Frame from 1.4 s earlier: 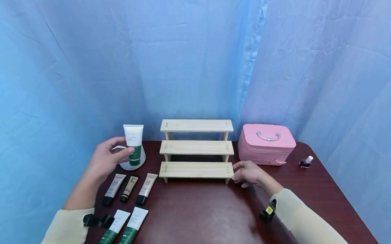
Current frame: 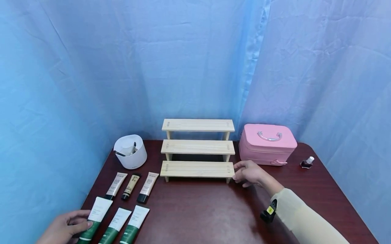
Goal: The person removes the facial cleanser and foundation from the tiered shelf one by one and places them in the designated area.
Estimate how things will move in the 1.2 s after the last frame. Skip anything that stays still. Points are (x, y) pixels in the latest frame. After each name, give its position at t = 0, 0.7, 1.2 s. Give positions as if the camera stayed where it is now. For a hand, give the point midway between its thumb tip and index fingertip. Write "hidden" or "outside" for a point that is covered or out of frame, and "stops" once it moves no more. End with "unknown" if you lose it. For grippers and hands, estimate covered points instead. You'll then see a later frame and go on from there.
left hand: (98, 216) (95, 228) (94, 228)

